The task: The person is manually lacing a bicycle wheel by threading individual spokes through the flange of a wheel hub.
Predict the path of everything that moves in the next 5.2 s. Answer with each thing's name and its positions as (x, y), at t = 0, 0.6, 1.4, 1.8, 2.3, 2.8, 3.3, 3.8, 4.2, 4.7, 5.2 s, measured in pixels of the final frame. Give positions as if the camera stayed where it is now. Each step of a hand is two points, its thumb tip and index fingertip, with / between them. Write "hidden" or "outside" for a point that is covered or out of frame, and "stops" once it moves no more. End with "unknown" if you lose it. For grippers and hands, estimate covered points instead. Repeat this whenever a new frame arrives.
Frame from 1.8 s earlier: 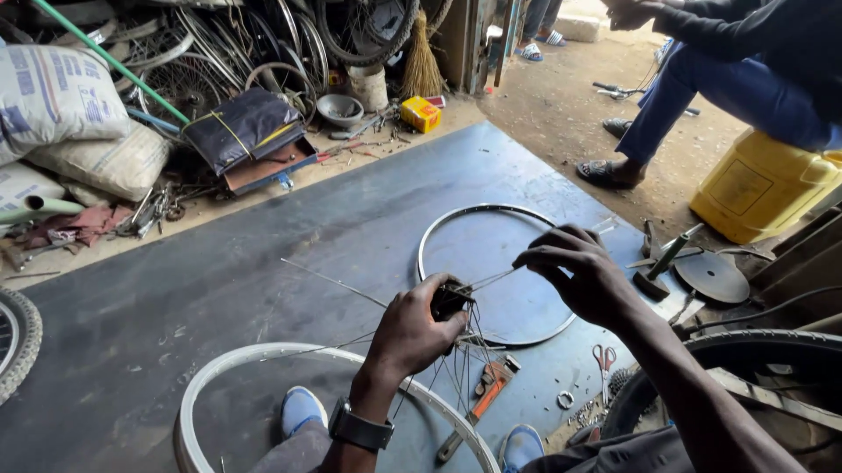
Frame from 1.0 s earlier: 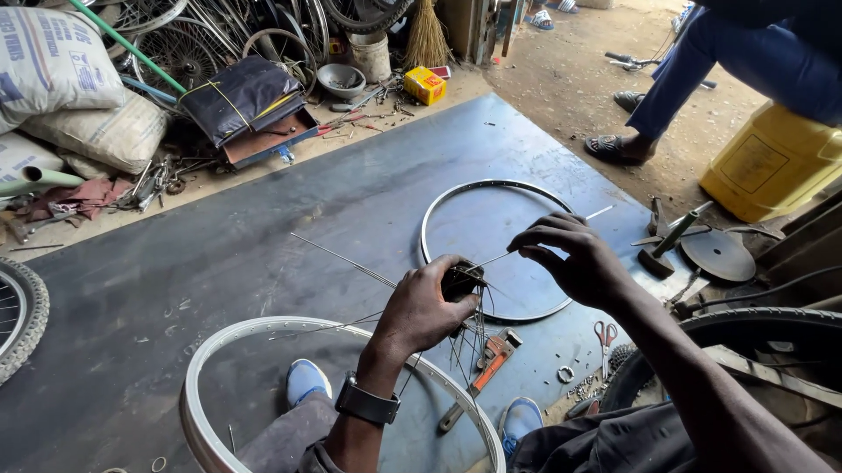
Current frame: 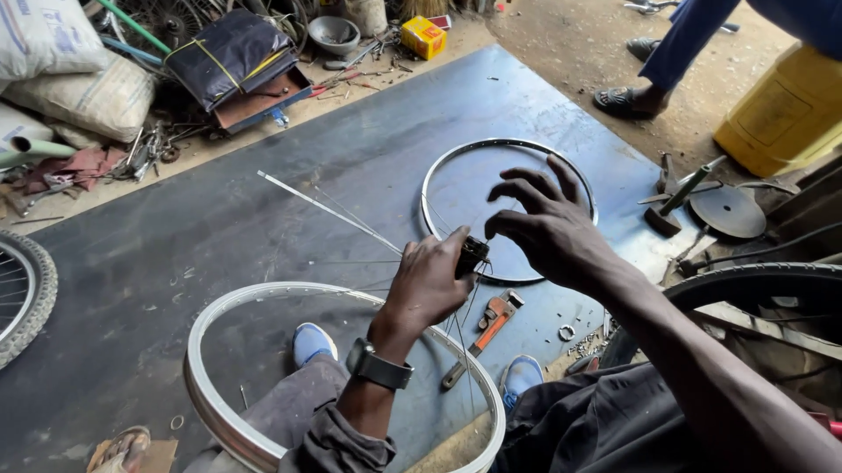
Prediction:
metal wheel hub with spokes: (468, 256) (471, 265) (405, 227) (348, 217) (417, 215) (443, 211) (435, 195) (443, 203) (440, 211) (440, 221) (460, 217)
pair of thin metal spokes: hidden hidden hidden hidden (593, 193) (610, 142) (572, 168) (539, 191) (515, 206) (515, 265) (504, 213)
left hand: (477, 282)/(468, 233) (469, 253)/(485, 234) (410, 215)/(397, 200) (342, 210)/(354, 216) (405, 216)/(397, 197) (431, 231)/(418, 195) (433, 225)/(408, 185) (442, 225)/(415, 190) (442, 230)/(412, 190) (452, 239)/(413, 196) (467, 242)/(421, 193)
right hand: (495, 235)/(498, 236) (499, 221)/(485, 211) (489, 300)/(480, 300) (577, 296)/(554, 312) (524, 244)/(514, 241) (530, 229)/(498, 241) (484, 249)/(471, 235) (521, 203)/(517, 180) (522, 225)/(523, 221) (544, 230)/(543, 240) (484, 246)/(492, 230)

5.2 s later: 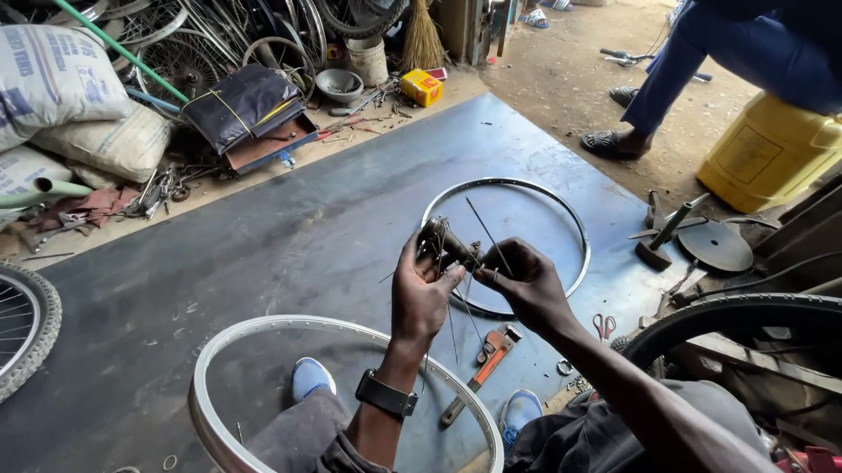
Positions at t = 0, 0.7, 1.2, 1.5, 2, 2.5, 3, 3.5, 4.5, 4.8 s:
metal wheel hub with spokes: (451, 246) (472, 268) (507, 301) (524, 338) (503, 316) (501, 315) (508, 322) (516, 336) (479, 296) (460, 256)
pair of thin metal spokes: (492, 242) (516, 194) (534, 157) (516, 142) (529, 176) (518, 204) (507, 231) (520, 257) (543, 244) (527, 287)
left hand: (458, 268)/(415, 224) (497, 291)/(454, 246) (540, 315)/(521, 266) (543, 348)/(553, 316) (512, 302)/(513, 280) (507, 296)/(509, 276) (524, 303)/(528, 294) (539, 320)/(535, 310) (494, 308)/(466, 266) (475, 273)/(444, 233)
right hand: (474, 272)/(481, 257) (481, 255)/(486, 248) (496, 186)/(498, 194) (503, 184)/(507, 197) (526, 199)/(510, 201) (533, 236)/(507, 225) (507, 235)/(507, 206) (519, 229)/(509, 227) (537, 213)/(536, 213) (524, 265)/(525, 270)

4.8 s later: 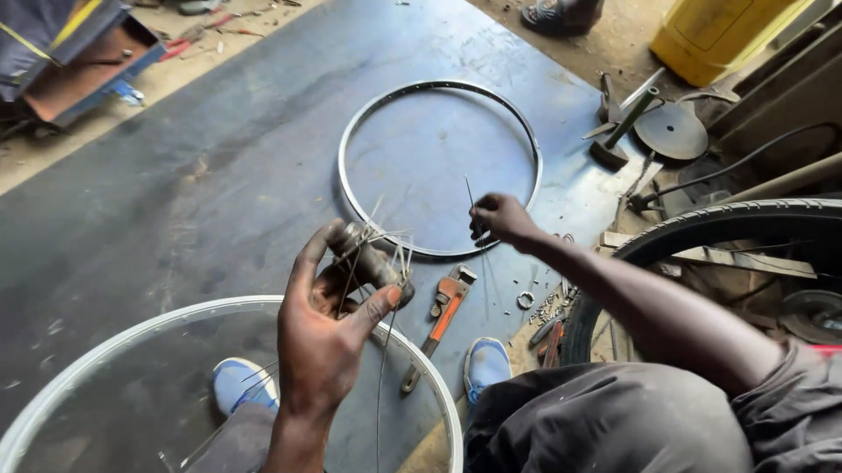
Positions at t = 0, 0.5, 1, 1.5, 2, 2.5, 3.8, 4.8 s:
metal wheel hub with spokes: (371, 261) (405, 272) (475, 234) (520, 198) (543, 252) (449, 245) (468, 290) (459, 271)
pair of thin metal spokes: (479, 236) (506, 279) hidden hidden hidden hidden hidden hidden
left hand: (398, 291)/(340, 223) (428, 298)/(378, 240) (475, 249)/(427, 200) (510, 265)/(452, 193) (537, 314)/(491, 212) (491, 279)/(446, 249) (497, 318)/(467, 265) (481, 298)/(445, 259)
right hand: (472, 210)/(473, 215) (504, 272)/(505, 275) (525, 198)/(508, 191) (526, 235)/(518, 187) (554, 282)/(538, 231) (570, 272)/(535, 219) (478, 268)/(472, 266) outside

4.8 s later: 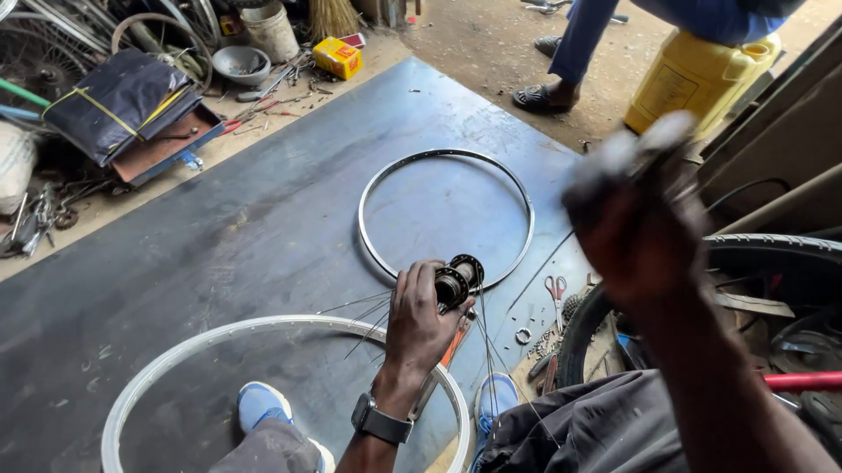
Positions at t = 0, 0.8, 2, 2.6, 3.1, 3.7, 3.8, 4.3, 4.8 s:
metal wheel hub with spokes: (457, 280) (414, 254) (429, 261) (458, 273) (475, 296) (426, 272) (428, 267) (412, 261) (409, 264)
bunch of thin metal spokes: (559, 250) (512, 276) (482, 268) (510, 245) (574, 222) (585, 225) (587, 206) (500, 281) (478, 293)
left hand: (473, 301)/(446, 270) (440, 263)/(405, 250) (447, 273)/(421, 255) (466, 283)/(451, 269) (475, 308)/(477, 277) (441, 284)/(422, 260) (444, 288)/(423, 261) (438, 272)/(406, 257) (427, 273)/(399, 262)
right hand: (628, 195)/(619, 184) (457, 263)/(456, 255) (451, 254)/(454, 247) (480, 226)/(478, 228) (609, 161)/(608, 165) (588, 155)/(589, 165) (559, 169)/(562, 175) (450, 267)/(454, 268) (443, 275)/(442, 265)

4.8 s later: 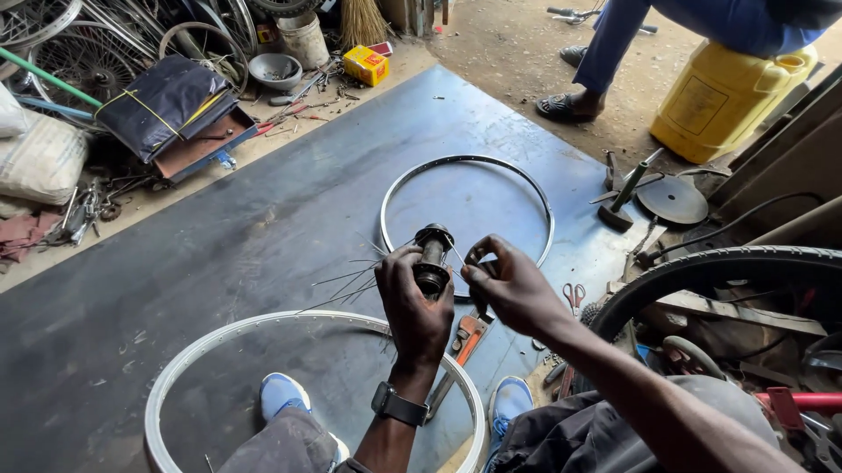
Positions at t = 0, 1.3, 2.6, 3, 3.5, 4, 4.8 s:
metal wheel hub with spokes: (432, 259) (493, 289) (424, 257) (426, 258) (438, 262) (435, 269) (457, 278)
bunch of thin metal spokes: (497, 289) (534, 251) (505, 264) (507, 261) (509, 256) (501, 273) (533, 348)
left hand: (449, 268)/(423, 257) (493, 304)/(489, 284) (450, 265)/(422, 257) (446, 267)/(420, 258) (468, 279)/(441, 265) (464, 284)/(436, 269) (464, 298)/(451, 288)
right hand: (463, 270)/(463, 261) (524, 201)/(524, 211) (461, 256)/(460, 247) (479, 256)/(478, 249) (465, 268)/(460, 243) (455, 265)/(450, 262) (448, 355)/(447, 352)

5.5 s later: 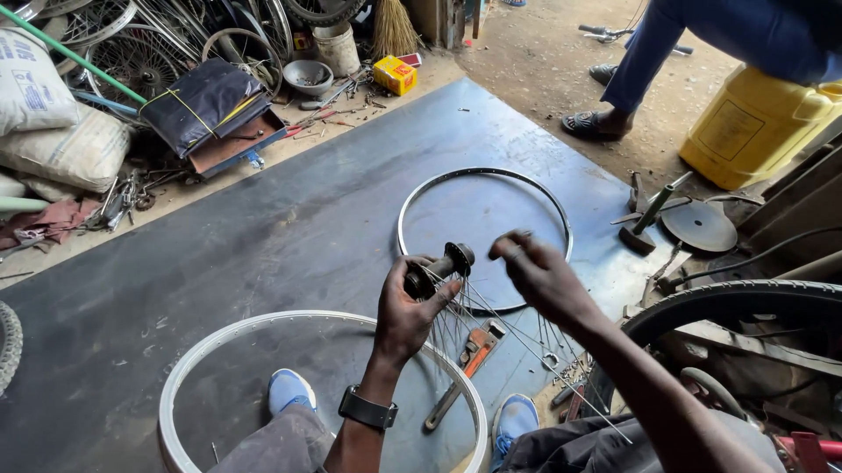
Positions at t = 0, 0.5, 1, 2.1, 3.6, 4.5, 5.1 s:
metal wheel hub with spokes: (438, 269) (426, 263) (450, 267) (415, 271) (483, 284) (471, 308) (431, 305)
bunch of thin metal spokes: (539, 302) (505, 284) (502, 289) (487, 297) (542, 290) (661, 256) (494, 278)
left hand: (457, 285)/(430, 270) (445, 276)/(421, 262) (468, 281)/(443, 258) (420, 290)/(409, 267) (496, 315)/(484, 302) (470, 338)/(458, 307) (407, 314)/(398, 291)
right hand: (502, 245)/(493, 258) (454, 281)/(455, 270) (473, 273)/(468, 274) (461, 297)/(456, 295) (511, 245)/(513, 252) (718, 187)/(717, 189) (465, 298)/(460, 290)

